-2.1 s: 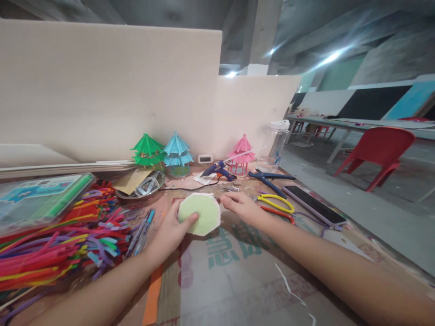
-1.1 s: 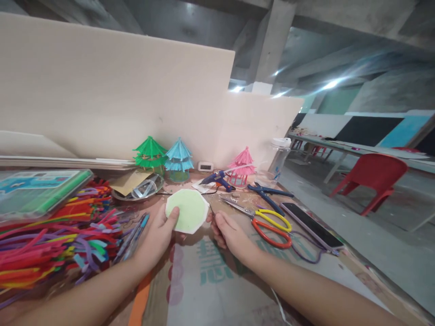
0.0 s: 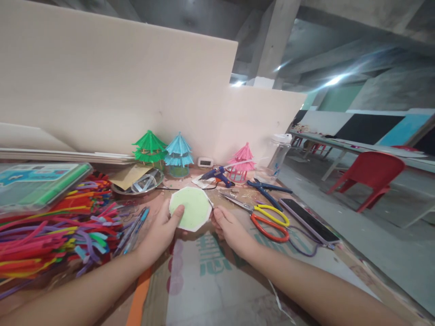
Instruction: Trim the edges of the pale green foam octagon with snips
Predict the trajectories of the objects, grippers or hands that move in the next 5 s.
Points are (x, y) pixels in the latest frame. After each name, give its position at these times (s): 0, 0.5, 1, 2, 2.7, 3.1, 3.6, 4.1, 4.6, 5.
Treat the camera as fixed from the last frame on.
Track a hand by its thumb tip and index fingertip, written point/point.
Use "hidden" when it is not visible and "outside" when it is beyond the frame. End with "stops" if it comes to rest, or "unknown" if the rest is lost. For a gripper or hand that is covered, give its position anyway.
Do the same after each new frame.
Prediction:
pale green foam octagon: (190, 208) (192, 209) (192, 210) (192, 210) (194, 207) (196, 220) (196, 227) (197, 219) stops
small metal thread snips: (213, 208) (214, 207) (216, 205) (216, 206) (228, 199) (221, 217) (225, 219) (223, 214) (219, 204) (224, 193)
thin white foam offcut strip: hidden hidden hidden hidden hidden (203, 200) (175, 187) hidden hidden hidden
left hand: (187, 204)/(185, 200) (189, 205)/(187, 198) (188, 204)/(189, 200) (187, 204)/(187, 202) (195, 212)/(194, 203) (193, 206)/(195, 205) (174, 179)/(172, 197) (197, 221)/(197, 215) (189, 217)/(190, 215) (192, 219)/(192, 220)
right hand: (212, 207)/(213, 219) (215, 206)/(216, 220) (211, 206)/(215, 218) (214, 206)/(216, 217) (215, 204)/(215, 205) (211, 221)/(213, 223) (212, 223)/(215, 227) (213, 214)/(214, 217) (218, 206)/(214, 201) (224, 195)/(217, 189)

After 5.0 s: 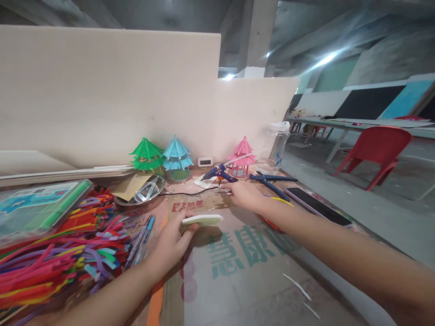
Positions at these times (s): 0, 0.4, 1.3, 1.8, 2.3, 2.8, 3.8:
pale green foam octagon: (203, 220) (188, 208) (176, 200) (175, 200) (195, 213) stops
small metal thread snips: (228, 191) (216, 184) (209, 202) (202, 220) (231, 193) (220, 204) (217, 210)
left hand: (199, 223)/(198, 224) (187, 209)/(187, 202) (169, 201)/(169, 197) (168, 201)/(169, 198) (189, 218)/(189, 211) (192, 215)/(191, 208) (193, 219)/(195, 215)
right hand: (228, 194)/(221, 188) (221, 187)/(215, 184) (219, 213)/(211, 209) (186, 235)/(178, 254) (230, 193)/(221, 196) (225, 205)/(219, 207) (221, 212)/(216, 209)

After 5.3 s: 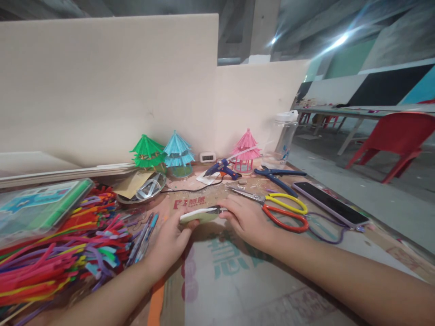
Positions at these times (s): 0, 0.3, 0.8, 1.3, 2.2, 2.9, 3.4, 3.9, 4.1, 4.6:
small metal thread snips: (216, 209) (217, 210) (217, 210) (216, 212) (221, 209) (237, 278) (218, 208) stops
left hand: (195, 219)/(197, 218) (195, 220)/(197, 219) (193, 222)/(198, 218) (195, 223)/(200, 220) (198, 221)/(198, 215) (195, 216)/(194, 208) (189, 215)/(191, 213) stops
right hand: (220, 214)/(215, 210) (221, 212)/(216, 210) (220, 215)/(214, 209) (218, 216)/(214, 211) (210, 227)/(215, 203) (243, 287)/(230, 306) (222, 211)/(216, 206) (221, 212)/(215, 209) (220, 212)/(215, 212) (221, 210)/(215, 207)

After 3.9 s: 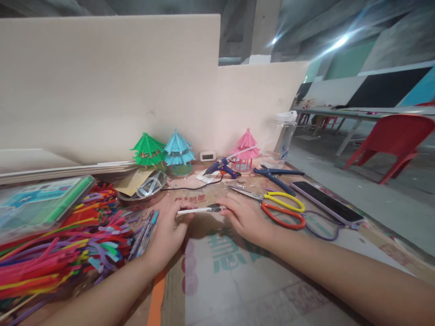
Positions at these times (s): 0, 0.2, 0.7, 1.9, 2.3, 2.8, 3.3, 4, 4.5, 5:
small metal thread snips: (216, 207) (216, 208) (216, 207) (214, 210) (214, 211) (215, 210) (213, 214) (217, 214) (226, 199) (225, 201)
left hand: (191, 213)/(192, 211) (192, 213)/(194, 213) (192, 212)/(193, 211) (192, 215)/(195, 214) (194, 215)/(196, 215) (194, 215)/(196, 215) (191, 219)/(198, 216) (191, 222)/(199, 217) (195, 213)/(193, 204) (193, 213)/(196, 206)
right hand: (220, 209)/(215, 206) (220, 209)/(214, 209) (221, 207)/(215, 205) (219, 212)/(212, 210) (218, 212)/(212, 209) (218, 211)/(213, 210) (218, 217)/(211, 212) (216, 218)/(210, 214) (222, 203)/(218, 196) (221, 206)/(216, 200)

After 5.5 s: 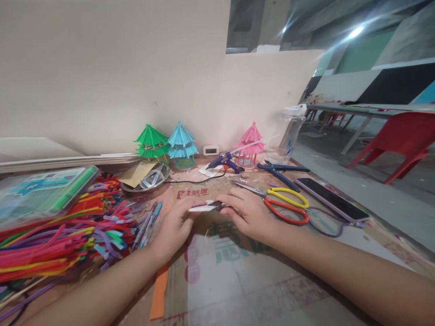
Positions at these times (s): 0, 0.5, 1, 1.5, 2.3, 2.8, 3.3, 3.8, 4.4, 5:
small metal thread snips: (217, 206) (215, 208) (223, 195) (228, 199) (222, 195) (221, 196) (221, 195) (219, 199) stops
left hand: (194, 211)/(206, 205) (194, 213)/(208, 205) (195, 208)/(201, 203) (198, 206)/(198, 200) (194, 204)/(197, 199) (194, 206)/(198, 203) (194, 205)/(198, 203) (194, 208)/(201, 204) stops
right hand: (221, 209)/(215, 201) (218, 212)/(212, 205) (224, 198)/(217, 193) (222, 204)/(219, 205) (224, 197)/(220, 194) (224, 200)/(219, 195) (224, 199)/(220, 195) (222, 203)/(218, 197) (220, 207)/(217, 204) (222, 203)/(217, 199)

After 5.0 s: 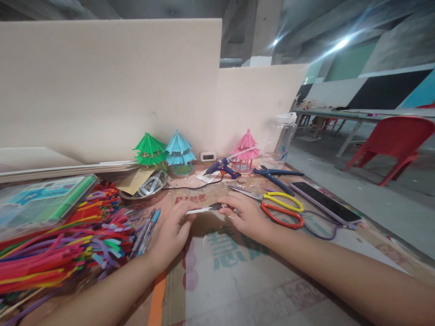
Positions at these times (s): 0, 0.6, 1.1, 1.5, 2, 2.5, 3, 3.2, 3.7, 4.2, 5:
left hand: (192, 216)/(201, 211) (193, 216)/(202, 212) (192, 217)/(202, 213) (192, 217)/(202, 214) (194, 216)/(203, 213) (193, 217)/(203, 213) (192, 218)/(203, 214) (193, 217)/(202, 212) (194, 217)/(204, 214) (196, 218)/(201, 215) (188, 209)/(192, 204)

